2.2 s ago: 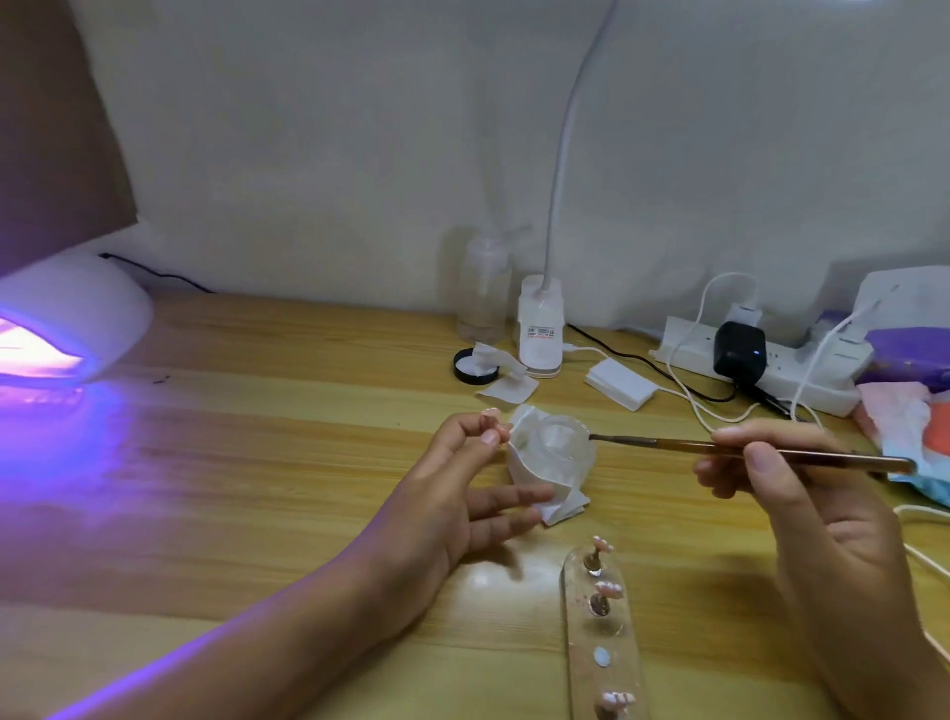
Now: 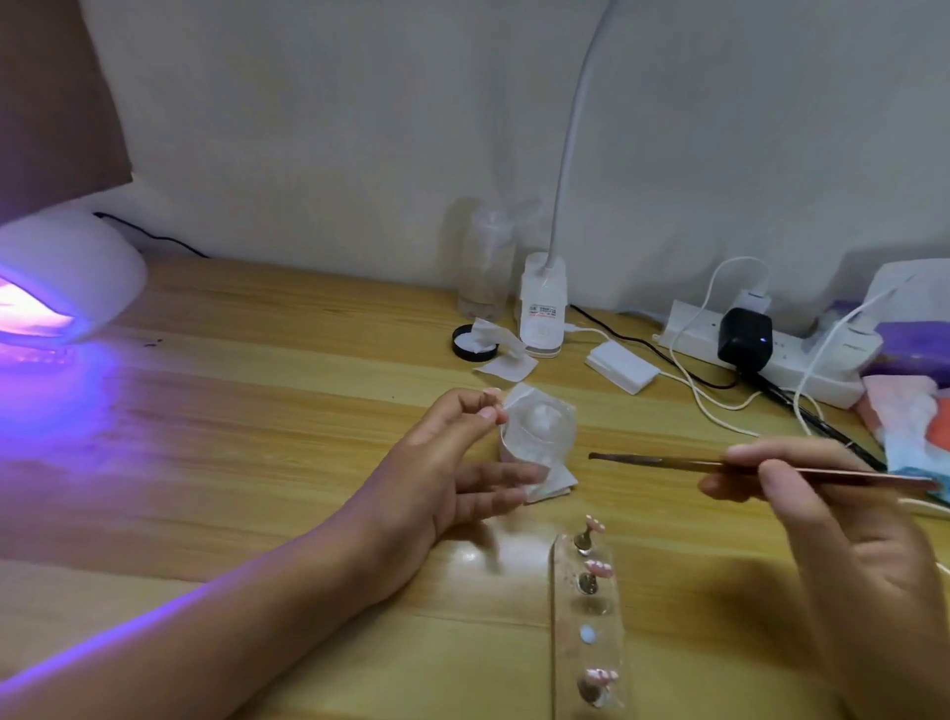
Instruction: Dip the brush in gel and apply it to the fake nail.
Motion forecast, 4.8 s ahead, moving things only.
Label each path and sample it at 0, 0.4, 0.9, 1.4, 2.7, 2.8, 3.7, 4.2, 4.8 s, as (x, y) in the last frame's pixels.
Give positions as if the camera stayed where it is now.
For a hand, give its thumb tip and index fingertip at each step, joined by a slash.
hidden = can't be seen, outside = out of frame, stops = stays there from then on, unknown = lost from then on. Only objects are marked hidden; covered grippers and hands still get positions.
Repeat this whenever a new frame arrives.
brown-handled nail brush: (763, 471) (755, 466) (747, 484) (762, 500) (753, 508) (751, 517) (728, 478) stops
pink dotted fake nail on a metal stand: (496, 401) (569, 489) (572, 495) (578, 495) (570, 500) (569, 495) (569, 508) (570, 499) (571, 495)
left hand: (498, 409)/(515, 403) (566, 506)/(580, 492) (561, 506)/(583, 510) (570, 512)/(580, 510) (569, 515)/(566, 518) (559, 510)/(560, 516) (560, 509)/(577, 520) (561, 503)/(578, 512) (571, 503)/(570, 508)
right hand: (762, 478)/(733, 481) (764, 467)/(747, 467) (757, 474)/(735, 472) (780, 490)/(742, 485) (770, 507)/(726, 493) (761, 510)/(721, 502) (755, 478)/(722, 474) (751, 471)/(719, 465) (762, 478)/(720, 477)

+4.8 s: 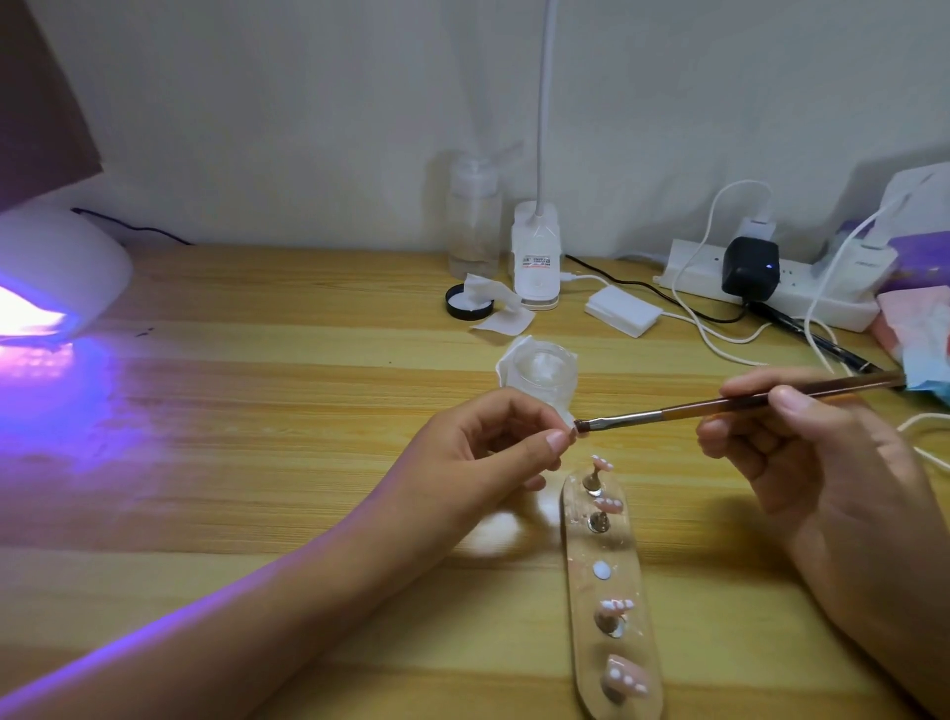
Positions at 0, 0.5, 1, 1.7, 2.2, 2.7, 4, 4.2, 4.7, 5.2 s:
brown-handled nail brush: (741, 402) (764, 394) (739, 404) (765, 393) (770, 392) (792, 373) (645, 326) (723, 334) (762, 354) (747, 378)
pink dotted fake nail on a metal stand: (573, 432) (575, 428) (573, 428) (608, 544) (612, 556) stops
pink dotted fake nail on a metal stand: (613, 612) (613, 612) (613, 612) (613, 612) (613, 610) (570, 413) (493, 352) (486, 346) (478, 348) (566, 427)
left hand: (574, 441)/(574, 447) (568, 443)/(572, 444) (567, 450)/(568, 448) (614, 570)/(610, 553) (607, 614)/(624, 590) (574, 453)/(585, 426) (512, 357)/(512, 370) (497, 360)/(508, 362) (490, 367)/(487, 376) (561, 453)/(569, 438)
right hand: (772, 397)/(727, 399) (791, 390)/(755, 392) (762, 395)/(720, 394) (790, 385)/(755, 386) (797, 384)/(762, 385) (810, 378)/(774, 350) (630, 334)/(600, 335) (703, 341)/(669, 332) (793, 347)/(749, 349) (768, 367)/(744, 372)

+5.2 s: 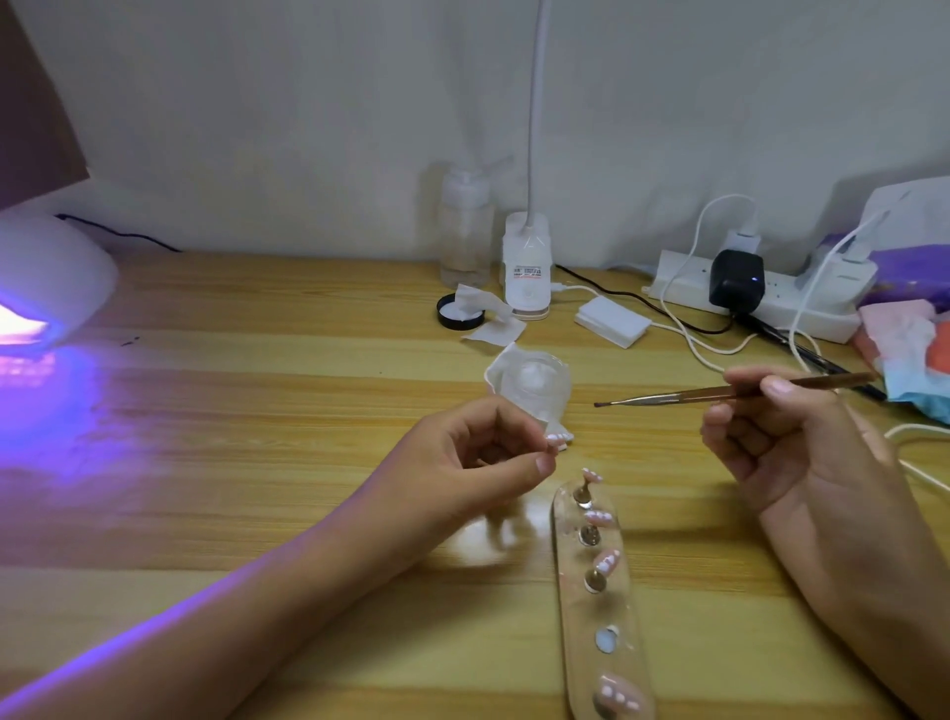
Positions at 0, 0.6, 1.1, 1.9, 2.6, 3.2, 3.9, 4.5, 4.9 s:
brown-handled nail brush: (733, 392) (732, 389) (704, 394) (730, 424) (721, 407) (735, 409) (724, 425) (727, 417) (701, 443)
right hand: (754, 380)/(731, 386) (745, 388)/(706, 368) (710, 397)/(674, 386) (745, 423)/(715, 428) (744, 403)/(703, 399) (754, 405)/(720, 401) (742, 411)/(715, 426) (745, 404)/(711, 412) (722, 422)/(692, 440)

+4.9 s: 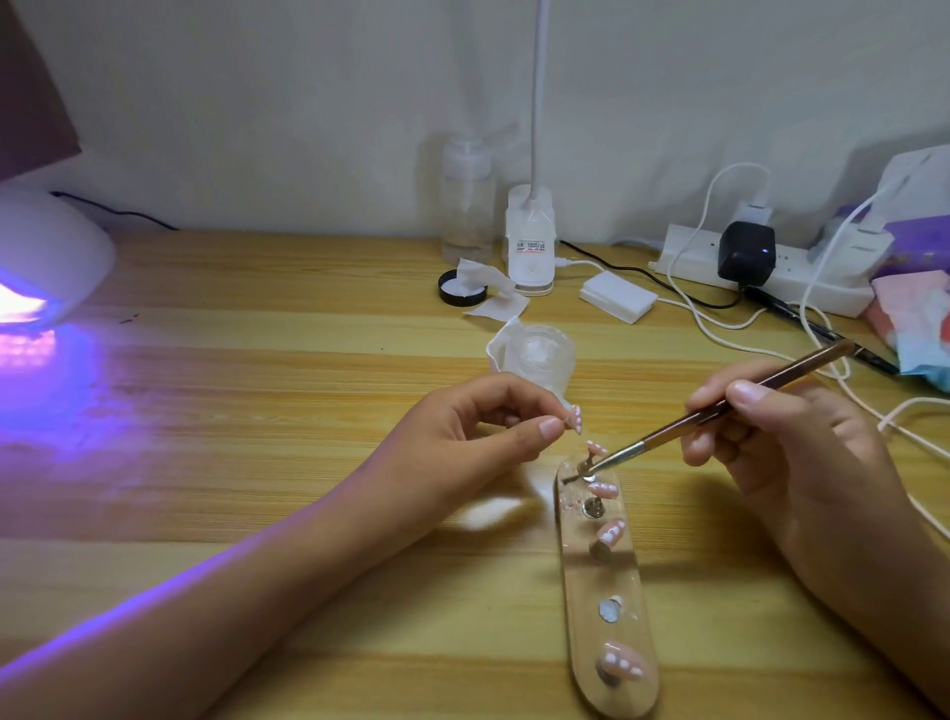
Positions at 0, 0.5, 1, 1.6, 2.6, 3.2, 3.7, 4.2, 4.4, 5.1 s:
brown-handled nail brush: (710, 413) (736, 373) (724, 389) (712, 388) (738, 369) (737, 369) (745, 368) (764, 360) (756, 332) (585, 292)
pink dotted fake nail on a metal stand: (573, 419) (566, 414) (567, 420) (574, 448) (585, 460) (644, 605) (629, 612) stops
large pink dotted fake nail on a metal stand: (619, 664) (619, 664) (619, 664) (619, 664) (619, 664) (619, 664) (630, 667) (606, 502) (525, 375) (489, 343)
left hand: (564, 424)/(576, 428) (558, 429)/(573, 421) (559, 434)/(576, 433) (566, 453)/(582, 455) (571, 471)/(592, 460) (623, 599)/(612, 589) (601, 676)/(634, 660) (597, 514)/(613, 524) (523, 389)/(544, 395) (494, 344)/(510, 351)
right hand: (731, 391)/(700, 409) (760, 356)/(723, 365) (747, 354)/(719, 379) (746, 354)/(702, 378) (780, 337)/(734, 359) (774, 338)/(734, 356) (776, 343)/(737, 363) (792, 335)/(741, 339) (797, 303)/(742, 296) (571, 299)/(549, 318)

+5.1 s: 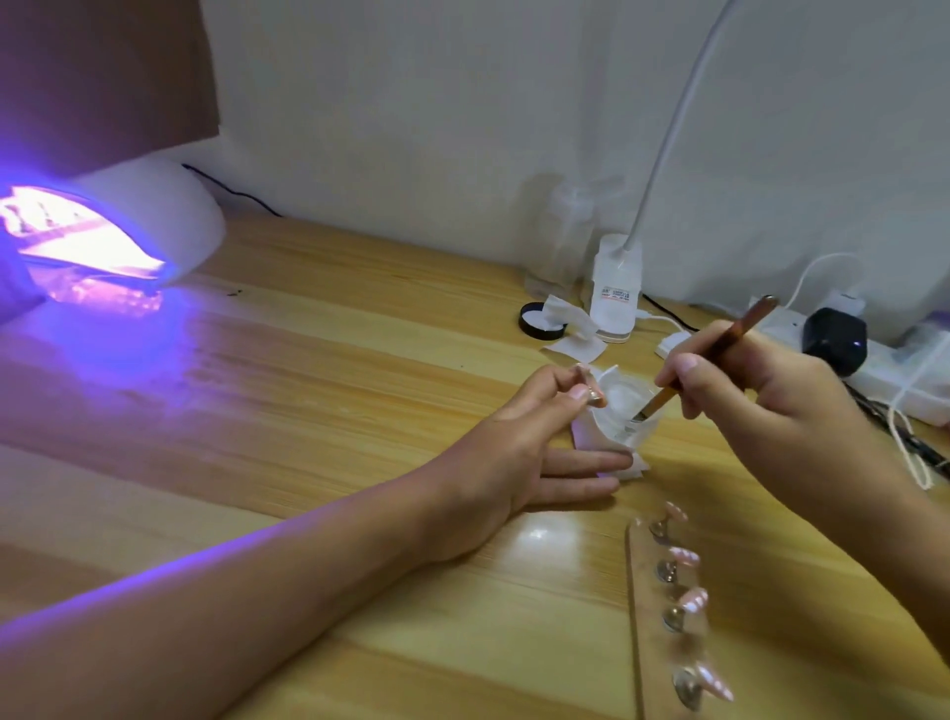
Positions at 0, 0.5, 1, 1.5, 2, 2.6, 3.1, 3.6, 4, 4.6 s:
brown-handled nail brush: (704, 361) (859, 428) (858, 455) (835, 478) (848, 488) (829, 477) (854, 478) (832, 481) (859, 459) (838, 465)
large pink dotted fake nail on a metal stand: (589, 387) (599, 398) (662, 481) (667, 494) (666, 494) (656, 477) (657, 473) (653, 471) (657, 482) (666, 476)
left hand: (591, 388)/(608, 399) (597, 396)/(615, 410) (667, 490)/(668, 488) (647, 503)/(671, 503) (646, 503)/(659, 505) (651, 492)/(652, 497) (645, 491)/(641, 498) (648, 490)/(643, 495) (645, 483)/(660, 475) (651, 488)/(668, 487)
right hand: (694, 365)/(655, 376) (902, 400)/(850, 398) (869, 445)/(872, 448) (840, 476)/(836, 478) (836, 474)/(823, 478) (834, 477)/(822, 475) (855, 476)/(846, 475) (831, 478)/(816, 472) (863, 448)/(846, 445) (860, 454)/(824, 455)

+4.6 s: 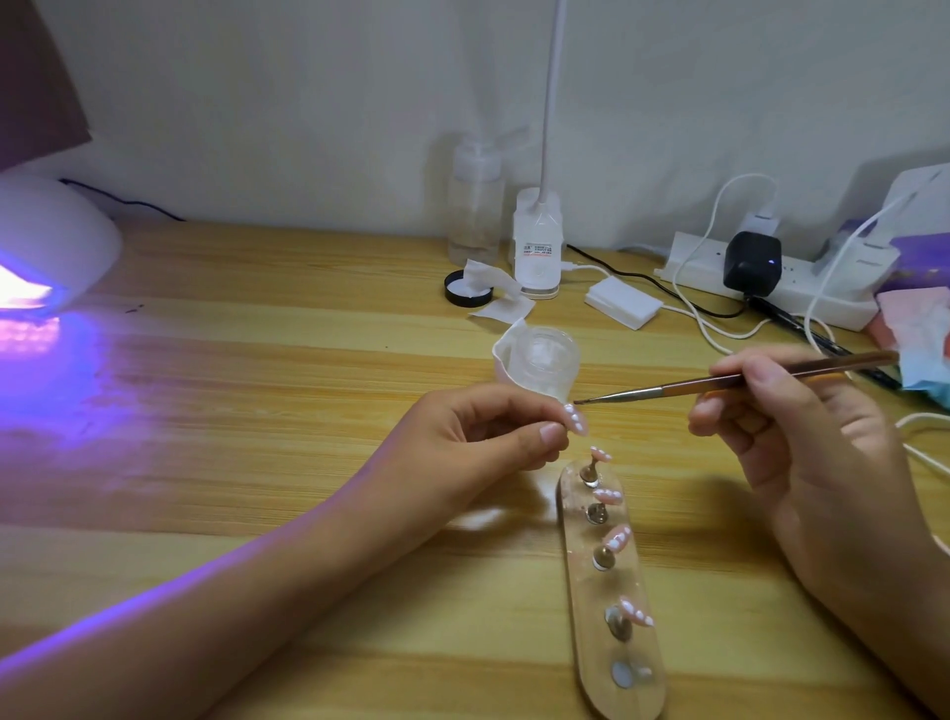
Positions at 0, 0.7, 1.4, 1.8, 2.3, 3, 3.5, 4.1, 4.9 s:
brown-handled nail brush: (735, 380) (749, 399) (761, 402) (753, 398) (758, 403) (738, 382) (754, 383) (741, 365) (717, 386)
large pink dotted fake nail on a metal stand: (573, 420) (570, 418) (578, 440) (576, 439) (572, 423) (569, 427) (568, 417) stops
left hand: (562, 434)/(581, 431) (560, 435)/(575, 434) (569, 445)/(572, 459) (564, 448)/(569, 460) (559, 446)/(575, 441) (574, 459)/(565, 448) (556, 438)/(574, 428) (571, 446)/(561, 435) (569, 449)/(566, 446)
right hand: (755, 366)/(719, 372) (774, 383)/(741, 396) (782, 368)/(736, 394) (800, 361)/(743, 371) (793, 360)/(760, 390) (768, 368)/(715, 374) (761, 377)/(728, 380) (797, 356)/(715, 354) (748, 376)/(700, 379)

